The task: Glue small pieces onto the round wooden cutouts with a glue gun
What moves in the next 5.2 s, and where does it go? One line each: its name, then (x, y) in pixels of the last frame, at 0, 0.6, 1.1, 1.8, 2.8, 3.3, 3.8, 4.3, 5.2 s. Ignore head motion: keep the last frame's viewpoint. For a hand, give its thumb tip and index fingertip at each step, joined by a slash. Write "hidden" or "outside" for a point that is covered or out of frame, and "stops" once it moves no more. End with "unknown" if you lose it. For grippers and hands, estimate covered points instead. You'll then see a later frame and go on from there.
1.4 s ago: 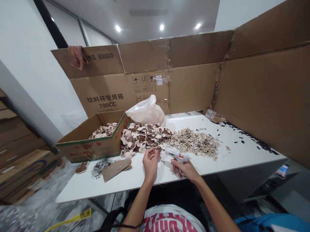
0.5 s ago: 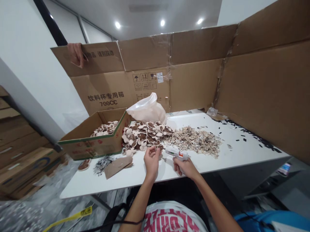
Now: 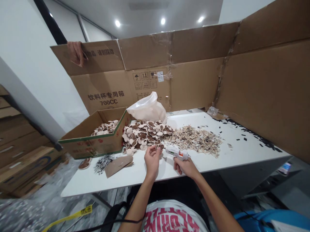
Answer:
white hot glue gun: (177, 153) (177, 152) (177, 152) (188, 147) (193, 146) (200, 145) stops
brown and cream rounded cutout: (158, 147) (159, 147) (158, 147) (165, 150) (178, 153) (184, 148) stops
left hand: (160, 147)/(157, 147) (160, 147)/(157, 147) (160, 147)/(156, 147) (164, 149)/(163, 148) (171, 155)/(173, 153) (174, 159)/(179, 154) (174, 158)/(176, 160) (162, 148)/(162, 151) (174, 160)/(174, 161)
right hand: (174, 159)/(176, 169) (174, 159)/(176, 169) (174, 159)/(176, 168) (181, 149)/(177, 152) (183, 148)/(184, 150) (189, 145)/(190, 147) (187, 144)/(188, 147) stops

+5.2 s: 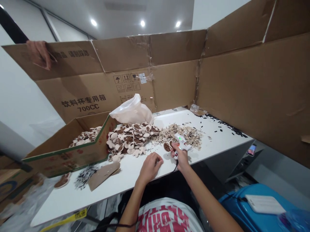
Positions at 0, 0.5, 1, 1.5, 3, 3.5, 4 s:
white hot glue gun: (182, 142) (180, 142) (178, 143) (178, 143) (176, 143) (175, 144) (174, 144)
brown and cream rounded cutout: (168, 147) (166, 148) (165, 149) (165, 150) (164, 151) (162, 153) (162, 153)
small thin cream piece: hidden (155, 159) (155, 159) (159, 155) (159, 159) (161, 156) (161, 155)
left hand: (162, 161)/(162, 162) (161, 158)/(163, 159) (161, 158)/(162, 158) (160, 157)/(161, 155) (163, 160)/(164, 161) (161, 158)/(162, 159) (161, 158)/(161, 158)
right hand: (173, 143)/(173, 146) (171, 143)/(172, 146) (169, 144)/(171, 148) (169, 145)/(171, 148) (168, 145)/(170, 148) (166, 147)/(167, 149) (166, 148)/(167, 150)

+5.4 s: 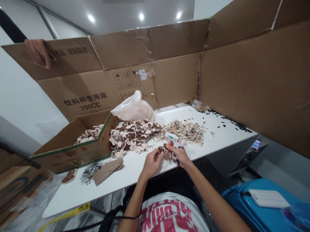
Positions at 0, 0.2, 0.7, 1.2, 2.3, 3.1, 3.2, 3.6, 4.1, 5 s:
left hand: (163, 154)/(162, 157) (163, 153)/(162, 157) (162, 152)/(162, 156) (162, 152)/(160, 157) (158, 150)/(157, 157) stops

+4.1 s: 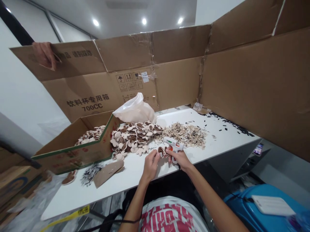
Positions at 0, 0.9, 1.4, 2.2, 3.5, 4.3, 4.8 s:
white hot glue gun: (174, 144) (174, 144) (174, 144) (174, 144) (174, 145) (176, 144) (180, 142)
brown and cream rounded cutout: (162, 151) (162, 151) (162, 152) (163, 152) (157, 153) (82, 136) hidden
left hand: (159, 153)/(160, 160) (160, 152)/(160, 158) (161, 154)/(159, 159) (162, 155)/(160, 160) (155, 152)/(157, 154) (83, 138)/(76, 138) (145, 142)/(145, 143)
right hand: (166, 150)/(168, 151) (167, 149)/(168, 150) (166, 149)/(168, 150) (167, 149)/(168, 150) (167, 149)/(168, 151) (167, 149)/(169, 150) (173, 143)/(172, 145)

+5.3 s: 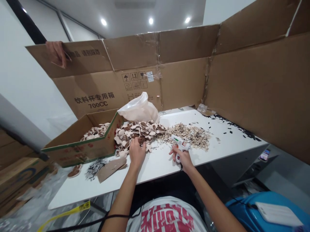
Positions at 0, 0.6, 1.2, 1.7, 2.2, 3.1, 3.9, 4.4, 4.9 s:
white hot glue gun: (181, 144) (181, 142) (180, 141) (181, 141) (179, 143) (174, 149) (174, 149) (173, 149) (178, 145)
brown and cream rounded cutout: (140, 140) (143, 140) (166, 147) (164, 148) (156, 145) (156, 145) (156, 145) (156, 145) (153, 144)
left hand: (144, 142)/(142, 140) (145, 142)/(145, 139) (166, 144)/(163, 142) (167, 149)/(166, 147) (158, 147)/(155, 146) (158, 147)/(155, 144) (158, 147)/(155, 145) (158, 147)/(155, 146) (153, 146)/(149, 145)
right hand: (173, 145)/(174, 149) (174, 144)/(175, 147) (170, 145)/(173, 145) (174, 143)/(175, 145) (173, 145)/(173, 149) (168, 153)/(170, 161) (170, 154)/(170, 163) (169, 154)/(169, 163) (172, 147)/(171, 151)

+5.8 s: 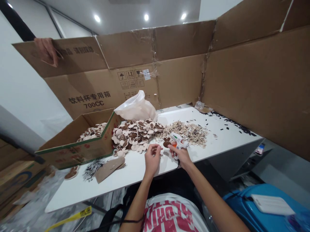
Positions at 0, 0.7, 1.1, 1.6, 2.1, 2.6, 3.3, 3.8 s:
white hot glue gun: (178, 141) (182, 141) (182, 140) (170, 145) (175, 141) (177, 142) (175, 143) (175, 143)
brown and cream rounded cutout: (167, 143) (171, 140) (171, 140) (161, 152) (162, 153) (165, 153) stops
small thin cream piece: hidden hidden (151, 137) (145, 144) (155, 147) (164, 150) hidden hidden
left hand: (160, 146)/(159, 147) (154, 142)/(156, 139) (154, 138)/(154, 138) (146, 143)/(145, 143) (156, 146)/(156, 146) (166, 149)/(167, 151) (165, 153)/(169, 150) (164, 151)/(165, 152)
right hand: (169, 145)/(172, 146) (172, 141)/(175, 144) (172, 142)/(174, 144) (163, 151)/(167, 152) (167, 148)/(168, 147) (168, 149)/(168, 148) (167, 150)/(169, 155) (166, 150)/(165, 151)

